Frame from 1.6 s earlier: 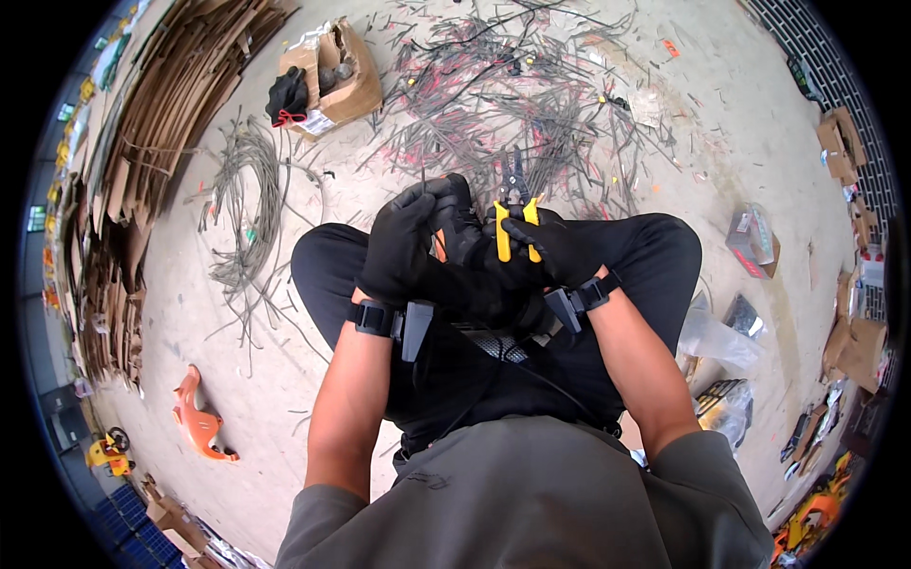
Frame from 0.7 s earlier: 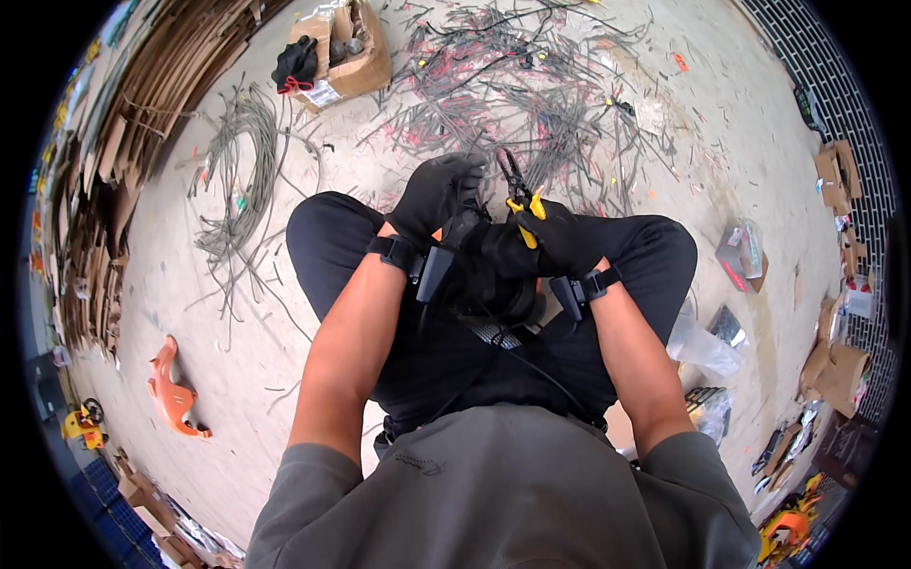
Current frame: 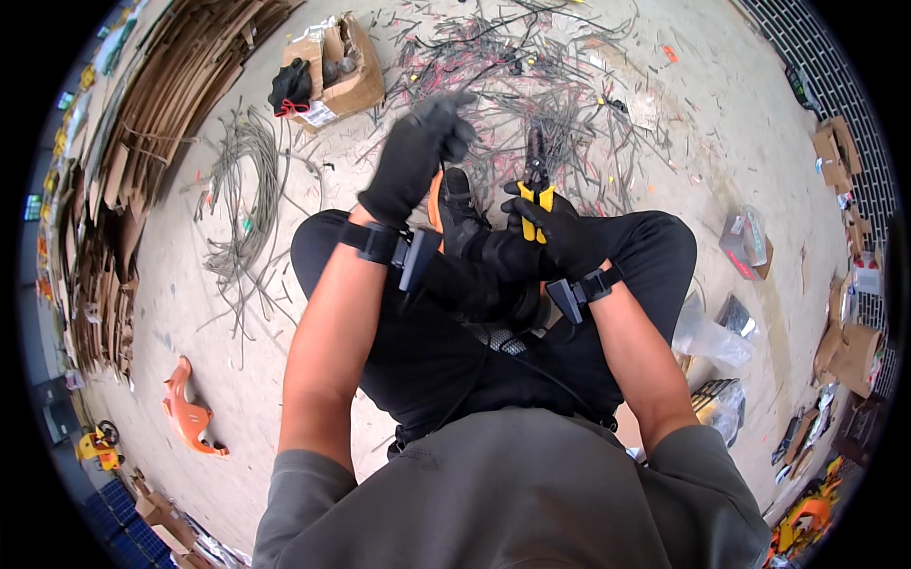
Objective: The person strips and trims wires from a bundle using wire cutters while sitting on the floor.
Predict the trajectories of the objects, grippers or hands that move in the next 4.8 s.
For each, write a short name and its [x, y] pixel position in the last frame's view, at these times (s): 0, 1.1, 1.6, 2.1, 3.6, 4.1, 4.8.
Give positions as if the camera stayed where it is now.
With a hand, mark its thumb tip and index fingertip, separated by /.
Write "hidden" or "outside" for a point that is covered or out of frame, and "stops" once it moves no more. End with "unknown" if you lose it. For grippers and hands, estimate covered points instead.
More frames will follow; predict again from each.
yellow-handled wire stripper: [537, 182] [513, 202] [513, 204] stops
short grey cable piece: [447, 142] [472, 190] stops
left hand: [449, 102]/[474, 102] [480, 181]/[485, 186] [483, 187]/[488, 190] stops
right hand: [521, 206]/[509, 195] [518, 237]/[508, 223] [518, 238]/[508, 225] [517, 238]/[510, 226] [517, 240]/[508, 226] [514, 240]/[508, 227] [512, 233]/[513, 217]

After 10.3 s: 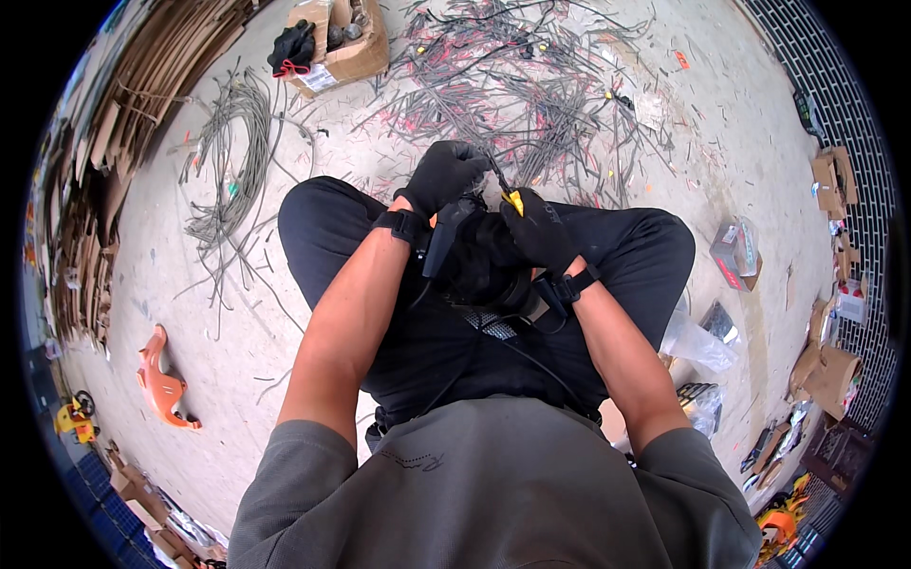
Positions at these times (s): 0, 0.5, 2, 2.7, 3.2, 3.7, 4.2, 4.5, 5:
short grey cable piece: [473, 166] [473, 165] [476, 169] [476, 170] [476, 172] [477, 174] [476, 174] [479, 181] [479, 190]

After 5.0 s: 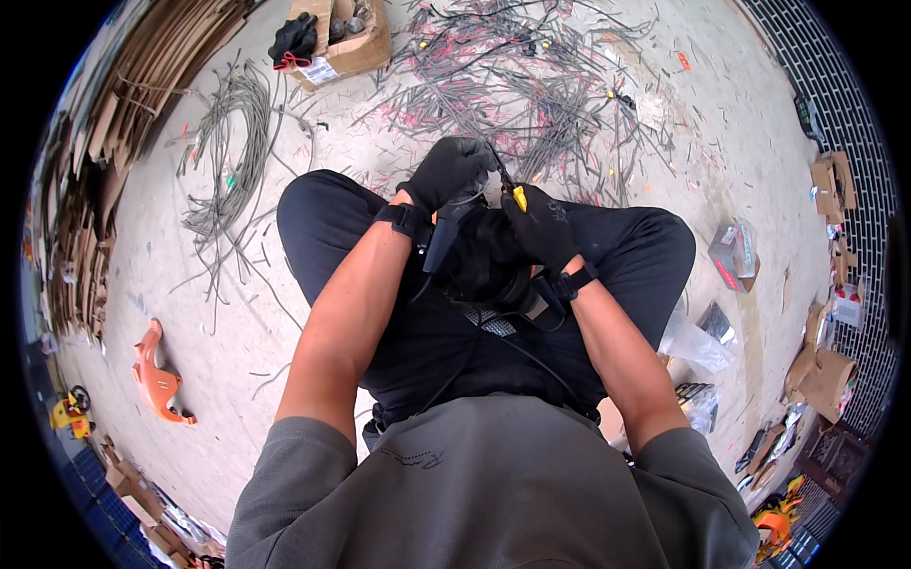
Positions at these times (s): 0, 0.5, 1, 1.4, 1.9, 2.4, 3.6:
yellow-handled wire stripper: [511, 186] [508, 189] [520, 187] [532, 178] [540, 170] [530, 177] [512, 180]
short grey cable piece: [480, 185] [479, 186] [478, 183] [482, 179] [487, 173] [493, 166] [478, 199]
left hand: [489, 160]/[490, 170] [488, 163]/[487, 173] [495, 161]/[489, 169] [517, 219]/[513, 207] [511, 213]/[523, 194] [505, 179]/[509, 172] [475, 152]/[475, 159]
right hand: [505, 207]/[505, 199] [510, 222]/[496, 205] [508, 207]/[503, 194] [523, 183]/[521, 191] [529, 189]/[520, 191] [517, 203]/[514, 194] [510, 204]/[513, 187]

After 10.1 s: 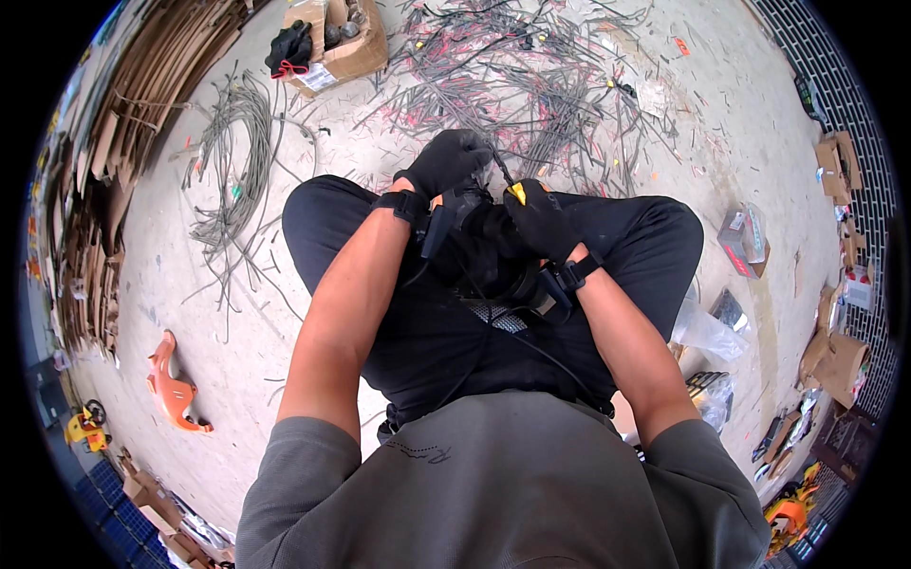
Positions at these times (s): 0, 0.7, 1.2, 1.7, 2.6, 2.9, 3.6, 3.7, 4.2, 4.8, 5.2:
yellow-handled wire stripper: [511, 182] [509, 184] [508, 185] [509, 186] [524, 177] [530, 170] [517, 139] [525, 131] [611, 103] [660, 97] [706, 122]
short grey cable piece: [475, 176] [475, 177] [474, 178] [475, 177] [479, 175] [482, 179] [487, 218] [491, 221] [475, 286] [417, 299] [365, 251]
left hand: [485, 155]/[482, 159] [484, 156]/[486, 165] [482, 156]/[484, 169] [481, 157]/[483, 167] [489, 158]/[493, 168] [492, 160]/[498, 168] [492, 162]/[498, 173] [498, 169]/[503, 178] [474, 185]/[481, 198] [440, 184]/[441, 200] [325, 118]/[341, 104]
right hand: [515, 212]/[507, 196] [509, 206]/[506, 189] [511, 210]/[504, 196] [512, 214]/[503, 199] [513, 185]/[514, 187] [519, 179]/[523, 184] [511, 150]/[522, 160] [519, 139]/[528, 150] [602, 109]/[610, 123] [653, 103]/[659, 118] [695, 117]/[692, 127]

